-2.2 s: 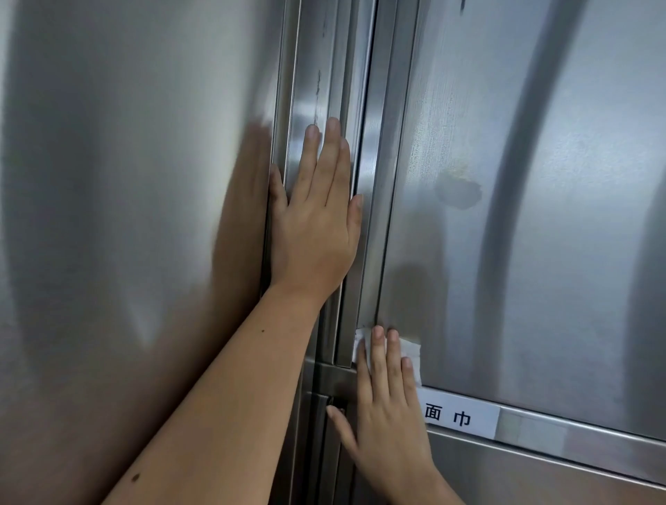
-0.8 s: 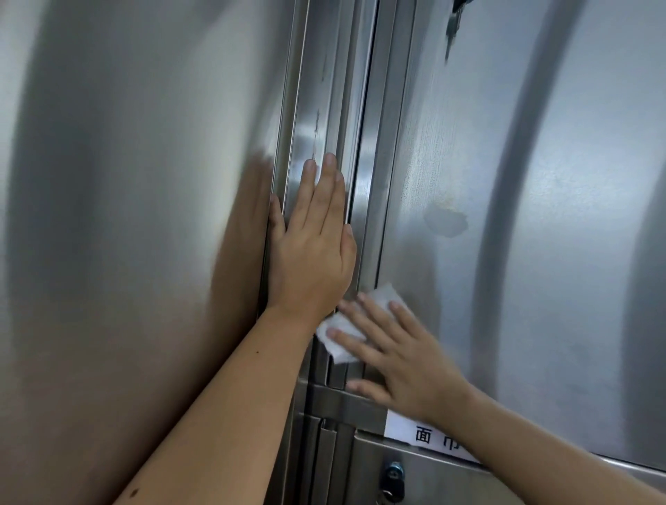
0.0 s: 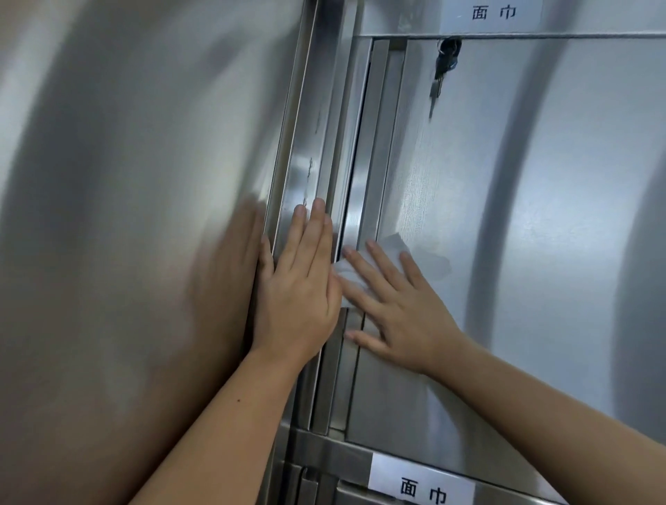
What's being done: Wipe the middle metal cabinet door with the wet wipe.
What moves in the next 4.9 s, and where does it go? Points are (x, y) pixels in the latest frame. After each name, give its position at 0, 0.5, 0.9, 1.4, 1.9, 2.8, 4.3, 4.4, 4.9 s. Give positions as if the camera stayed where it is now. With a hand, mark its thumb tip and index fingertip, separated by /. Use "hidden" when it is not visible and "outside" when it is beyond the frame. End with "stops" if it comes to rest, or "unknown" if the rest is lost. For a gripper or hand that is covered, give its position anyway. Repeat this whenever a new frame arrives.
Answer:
white wet wipe: (375, 271) (377, 227) (380, 157) (386, 102) (393, 57) (385, 245) (429, 469) (433, 480) outside
left hand: (328, 262)/(323, 209) (330, 264)/(324, 210) (329, 263)/(322, 212) (328, 263)/(322, 212) (327, 267)/(323, 217) (326, 276)/(320, 222) outside outside outside
right hand: (344, 325)/(338, 269) (347, 280)/(343, 225) (344, 201)/(347, 144) (342, 142)/(357, 85) (342, 94)/(360, 37) (349, 295)/(353, 233) outside/(401, 445) outside/(406, 459) outside

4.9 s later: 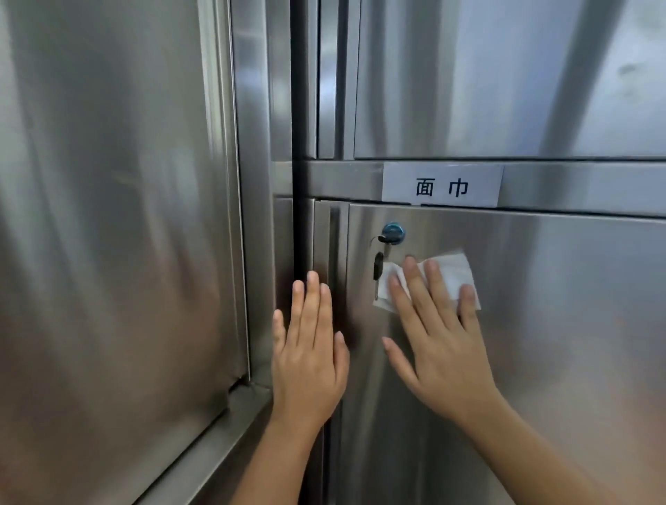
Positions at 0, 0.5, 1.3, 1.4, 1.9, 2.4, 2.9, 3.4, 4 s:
white wet wipe: (428, 283) (387, 305) (353, 262) (352, 276) (343, 257) (344, 249) (343, 231) (339, 261) (337, 356)
left hand: (335, 328)/(319, 279) (342, 379)/(324, 332) (349, 386)/(345, 351) (353, 388)/(345, 351) (363, 398)/(344, 353) (363, 402)/(345, 358) (362, 402)/(344, 357) (362, 402)/(344, 358) (359, 457)/(345, 418)
right hand: (385, 328)/(396, 268) (355, 341)/(351, 292) (319, 293)/(317, 243) (319, 306)/(315, 256) (305, 291)/(306, 237) (302, 283)/(309, 226) (297, 268)/(307, 209) (302, 297)/(300, 242) (322, 389)/(302, 351)

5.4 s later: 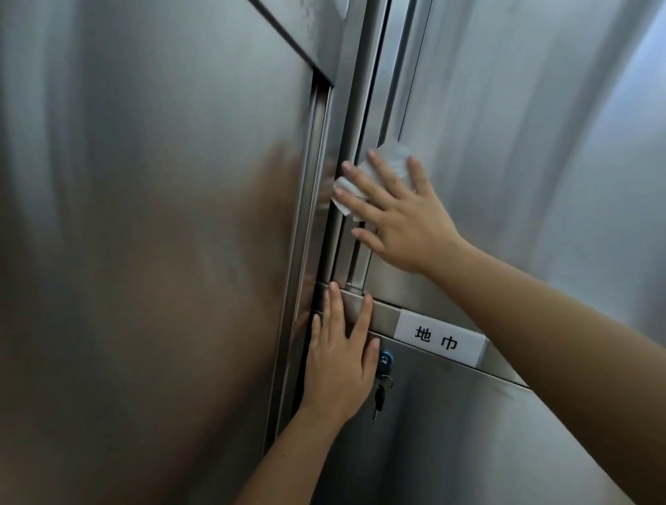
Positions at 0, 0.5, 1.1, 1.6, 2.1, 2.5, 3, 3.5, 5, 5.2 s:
white wet wipe: (375, 180) (356, 247) (363, 249) (371, 264) (394, 166) (412, 78) outside outside outside outside
left hand: (373, 334)/(365, 292) (371, 346)/(371, 305) (370, 347)/(369, 303) (372, 347)/(369, 304) (389, 285)/(388, 248) (406, 204)/(402, 169) (429, 134)/(425, 71) (426, 136)/(421, 71) (422, 150)/(415, 119) (422, 152)/(417, 117)
right hand: (353, 229)/(336, 181) (350, 289)/(318, 259) (363, 293)/(331, 269) (366, 309)/(342, 279) (379, 209)/(362, 182) (385, 128)/(366, 79) (396, 28)/outside outside outside outside

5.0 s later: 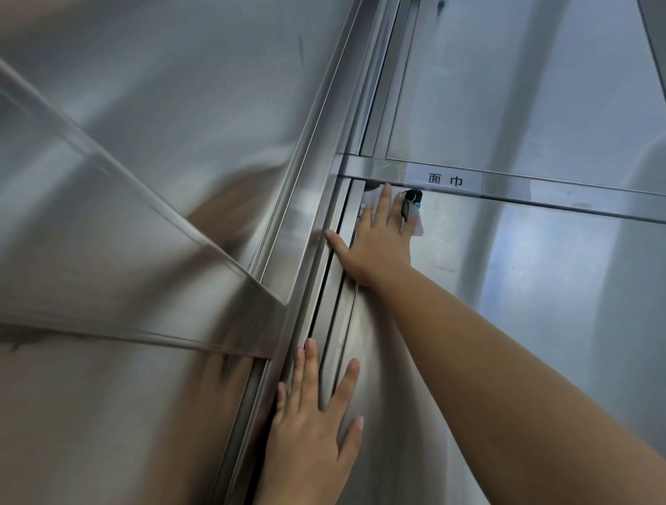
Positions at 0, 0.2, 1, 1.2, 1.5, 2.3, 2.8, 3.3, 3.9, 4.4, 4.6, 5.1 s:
white wet wipe: (392, 211) (393, 209) (386, 233) (389, 206) (389, 219) (370, 321) (356, 395) (342, 467) outside outside outside outside
left hand: (356, 419)/(347, 375) (356, 421)/(348, 373) (361, 423)/(356, 359) (353, 424)/(345, 379) (357, 421)/(352, 370) outside/(333, 449) outside outside outside outside outside outside
right hand: (328, 229)/(370, 197) (330, 226)/(372, 195) (316, 254)/(368, 215) (323, 225)/(373, 192) (322, 244)/(368, 206) (294, 353)/(346, 298) (271, 437)/(333, 365) outside/(320, 434) outside outside outside/(303, 495) outside

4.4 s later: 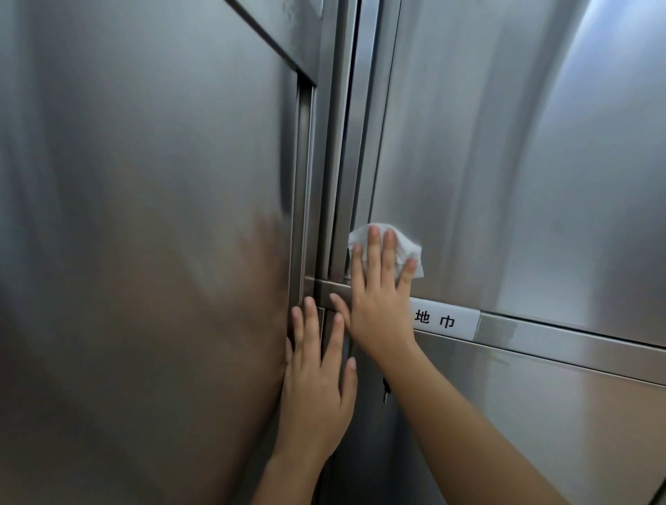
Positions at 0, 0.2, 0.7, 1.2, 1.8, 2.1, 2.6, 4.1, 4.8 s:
white wet wipe: (385, 253) (388, 225) (384, 261) (384, 265) (385, 264) (396, 202) (414, 89) outside outside
left hand: (347, 356)/(336, 311) (349, 349)/(327, 302) (350, 350)/(326, 303) (349, 355)/(325, 310) (358, 348)/(326, 302) (362, 321)/(330, 278) (367, 192)/(335, 140) (383, 164)/(342, 110) (382, 166)/(339, 110)
right hand: (333, 286)/(362, 241) (336, 263)/(365, 212) (334, 300)/(360, 252) (334, 306)/(360, 257) (338, 308)/(360, 259) (339, 246)/(366, 189) (350, 143)/(379, 72) outside outside

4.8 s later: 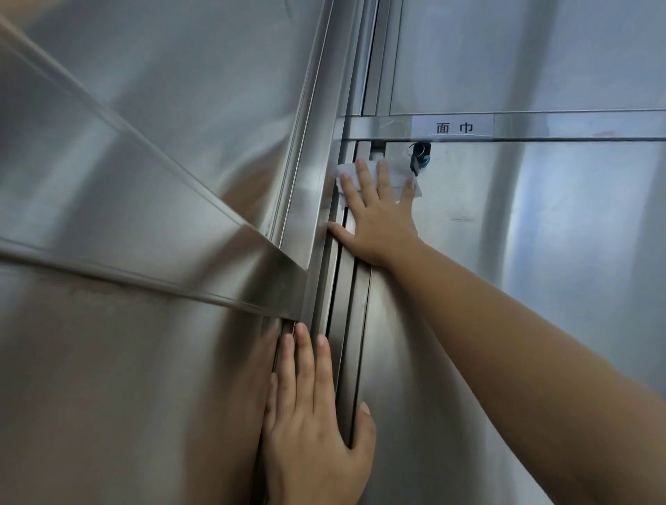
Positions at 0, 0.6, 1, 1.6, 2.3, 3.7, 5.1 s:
white wet wipe: (379, 181) (378, 194) (371, 277) (358, 397) outside outside outside
left hand: (361, 404)/(319, 338) (360, 403)/(320, 338) (358, 413)/(314, 345) outside outside outside outside
right hand: (329, 219)/(345, 168) (328, 234)/(341, 182) (331, 330)/(329, 270) (319, 464)/(313, 391) outside outside outside

